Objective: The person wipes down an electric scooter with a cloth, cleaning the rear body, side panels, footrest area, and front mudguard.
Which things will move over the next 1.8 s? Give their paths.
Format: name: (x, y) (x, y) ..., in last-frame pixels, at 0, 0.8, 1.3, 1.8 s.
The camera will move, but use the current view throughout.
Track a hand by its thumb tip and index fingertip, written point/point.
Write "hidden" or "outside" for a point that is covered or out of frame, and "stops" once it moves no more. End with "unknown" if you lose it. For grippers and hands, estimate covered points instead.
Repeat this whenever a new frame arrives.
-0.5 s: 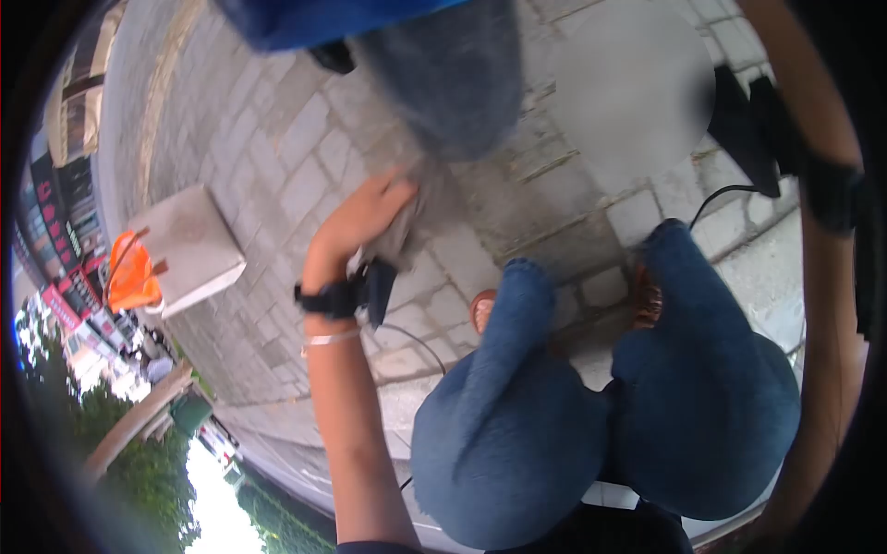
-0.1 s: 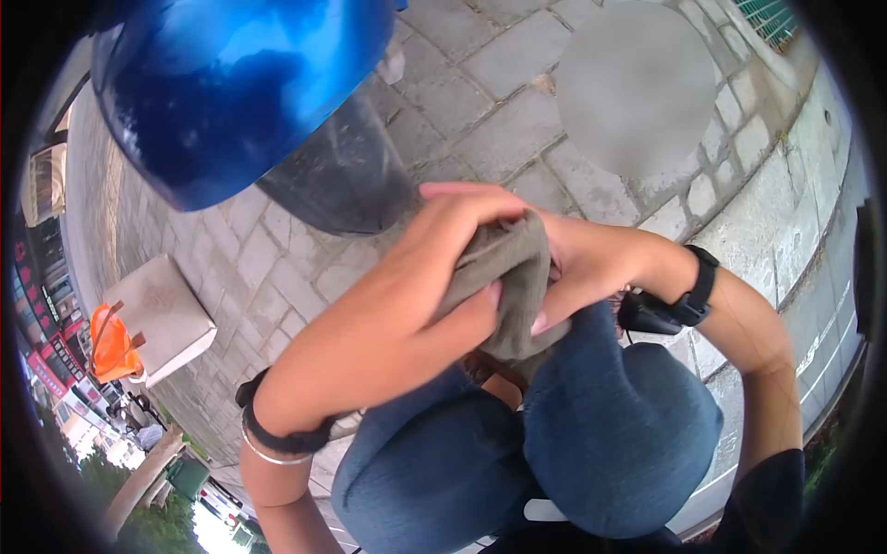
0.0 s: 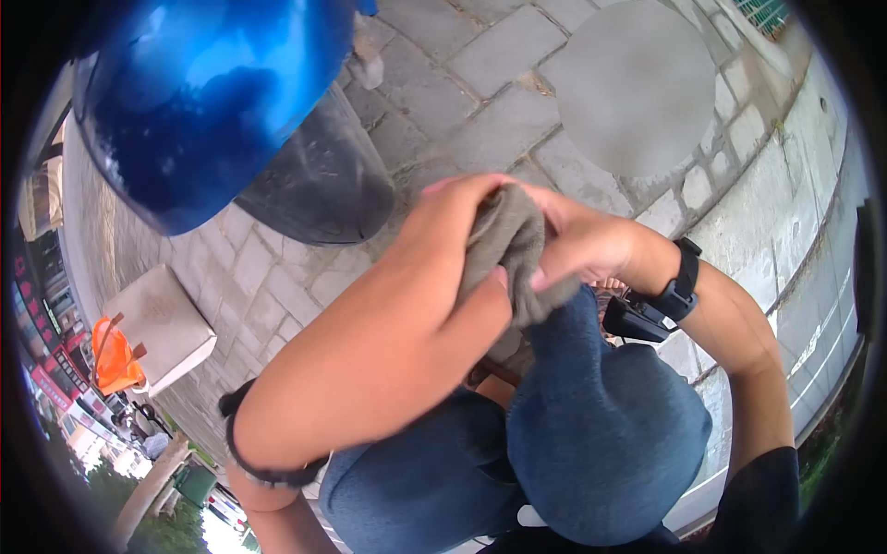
gray cleaning cloth: (510, 252) (370, 50) (378, 34) (387, 35)
left hand: (509, 288)/(508, 198) (48, 166)/(77, 135) (58, 199)/(79, 197) (83, 212)/(83, 234)
right hand: (514, 287)/(435, 208) (353, 63)/(380, 30) (364, 50)/(385, 18) (384, 54)/(399, 16)

